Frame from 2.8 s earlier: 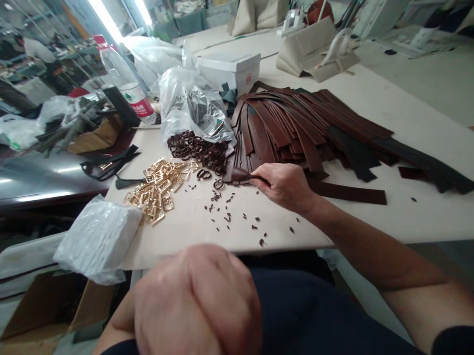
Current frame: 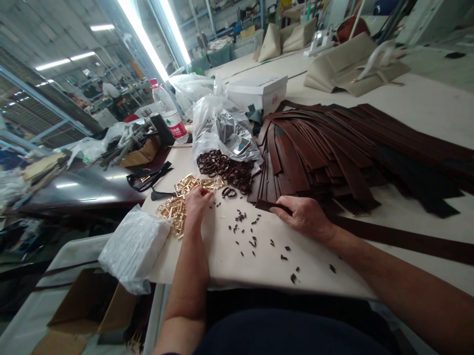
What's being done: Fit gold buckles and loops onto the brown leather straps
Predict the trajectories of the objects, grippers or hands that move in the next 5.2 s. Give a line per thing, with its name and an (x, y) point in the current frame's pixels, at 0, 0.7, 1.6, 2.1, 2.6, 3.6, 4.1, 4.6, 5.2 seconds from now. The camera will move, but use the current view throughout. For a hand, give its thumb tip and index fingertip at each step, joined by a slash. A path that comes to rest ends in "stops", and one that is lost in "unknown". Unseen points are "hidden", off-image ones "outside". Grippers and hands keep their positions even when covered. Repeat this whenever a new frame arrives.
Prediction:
brown leather strap: (363, 231) (367, 235) (367, 238) (370, 238) (376, 246) (347, 250) (392, 252) (375, 246) (354, 234)
gold rectangular buckle: (207, 191) (235, 192) (251, 195) (253, 195) (260, 209) (271, 210) (254, 196) (259, 198) (258, 201)
left hand: (211, 193)/(209, 195) (232, 185)/(231, 188) (260, 204)/(250, 204) (253, 197)/(255, 197) (260, 204)/(263, 203) (263, 208)/(266, 206) (250, 195)/(246, 198) (256, 199)/(252, 203) (259, 202)/(252, 203)
right hand: (272, 207)/(278, 212) (274, 206)/(275, 210) (274, 203)/(275, 206) (276, 201)/(278, 206) (273, 204)/(270, 207) (273, 200)/(275, 208) (280, 197)/(280, 203) (277, 205)/(277, 209) (276, 211)/(275, 214)

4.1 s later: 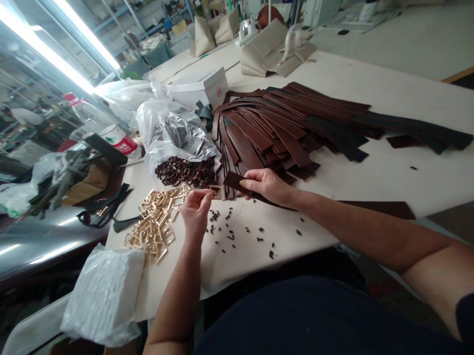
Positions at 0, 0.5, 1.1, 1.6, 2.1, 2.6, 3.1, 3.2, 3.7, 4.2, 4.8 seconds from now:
brown leather strap: (330, 203) (321, 202) (305, 198) (300, 197) (295, 197) (296, 196) (296, 198) (296, 197) (299, 201) (308, 205) (262, 205)
gold rectangular buckle: (217, 192) (221, 193) (222, 196) (231, 195) (231, 196) (232, 197) (231, 194) (231, 192) (230, 195) (232, 206) (245, 223)
left hand: (212, 193)/(210, 196) (219, 195)/(217, 199) (223, 197)/(218, 200) (230, 197)/(224, 191) (230, 198)/(225, 194) (224, 194)/(219, 192) (227, 196)/(219, 194) (229, 199)/(222, 193) (225, 197)/(228, 187) (227, 204)/(223, 204) (243, 228)/(246, 215)
right hand: (238, 186)/(241, 191) (241, 194)/(243, 197) (241, 200)/(242, 202) (239, 197)/(237, 200) (237, 197)/(233, 198) (236, 199)/(234, 200) (232, 195)/(235, 198) (231, 193)/(237, 197) (228, 202)/(236, 205) (230, 208)/(243, 209) (242, 206)/(252, 202)

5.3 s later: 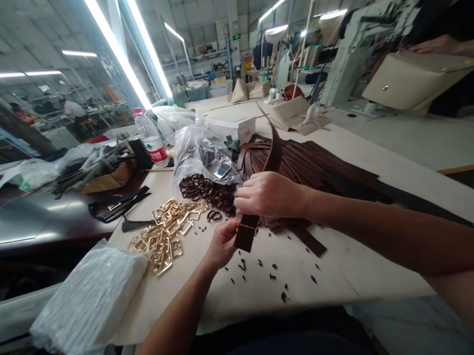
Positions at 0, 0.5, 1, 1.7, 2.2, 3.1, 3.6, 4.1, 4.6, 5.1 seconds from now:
brown leather strap: (275, 153) (256, 167) (251, 173) (248, 175) (250, 175) (247, 179) (248, 176) (244, 178) stops
gold rectangular buckle: (247, 227) (243, 215) (254, 209) (255, 218) (252, 221) hidden hidden hidden hidden hidden
small brown leather loop: (211, 215) (211, 215) (211, 215) (220, 214) (215, 216) (238, 219) (242, 219) (245, 223) (248, 223) (245, 221)
left hand: (248, 230)/(250, 236) (247, 224)/(245, 222) (257, 225)/(254, 226) (225, 215)/(222, 219) (218, 216)/(215, 217) (243, 218)/(240, 217) (246, 219)/(242, 214) (246, 218)/(243, 218) (251, 226)/(247, 223) (248, 222)/(245, 226)
right hand: (237, 206)/(248, 208) (246, 228)/(245, 226) (254, 214)/(245, 218) (256, 210)/(254, 217) (252, 216)/(251, 223) (245, 225)/(248, 231) (245, 226)/(248, 233) (245, 231)/(252, 237) (247, 230)/(250, 231) (247, 221)/(248, 226)

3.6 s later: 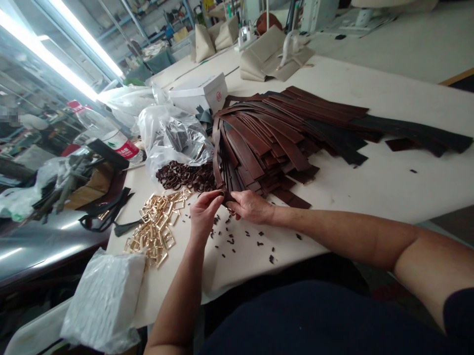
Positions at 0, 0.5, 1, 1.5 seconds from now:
brown leather strap: (217, 150) (214, 154) (211, 159) (213, 158)
left hand: (223, 197)/(220, 193) (223, 196)/(222, 196) (230, 203)/(228, 200) (226, 200)/(225, 204)

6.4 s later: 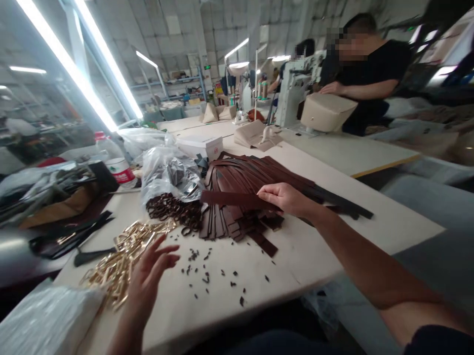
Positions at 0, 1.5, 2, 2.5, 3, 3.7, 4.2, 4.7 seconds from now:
brown leather strap: (270, 203) (255, 243) (256, 241) (262, 243) (263, 243) (266, 240) (269, 242) (269, 243)
small brown leather loop: (186, 232) (186, 232) (186, 232) (186, 232) (186, 232) (189, 227) (198, 229) (201, 227)
left hand: (173, 248)/(171, 233) (193, 267)/(190, 261) (202, 261)/(200, 252) (210, 270)/(213, 273) unknown
right hand: (257, 196)/(258, 202) (196, 276)/(196, 257) (203, 260)/(206, 259) (209, 249)/(211, 250) (209, 248)/(211, 247) (211, 242)/(213, 241) (214, 230)/(216, 232) (213, 234)/(215, 234)

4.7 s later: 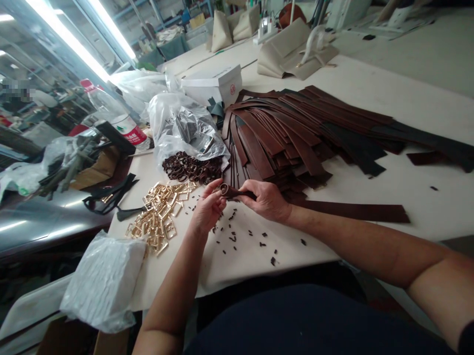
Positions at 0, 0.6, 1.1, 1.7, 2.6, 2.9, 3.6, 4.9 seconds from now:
small brown leather loop: (224, 189) (224, 194) (228, 195) (234, 198) (232, 199) hidden hidden hidden
left hand: (223, 192)/(221, 185) (228, 193)/(225, 186) (225, 193)/(227, 189) (236, 199)/(230, 199) (231, 200)/(234, 201) (210, 196)/(211, 198) (182, 203)/(185, 202) (195, 199)/(199, 199)

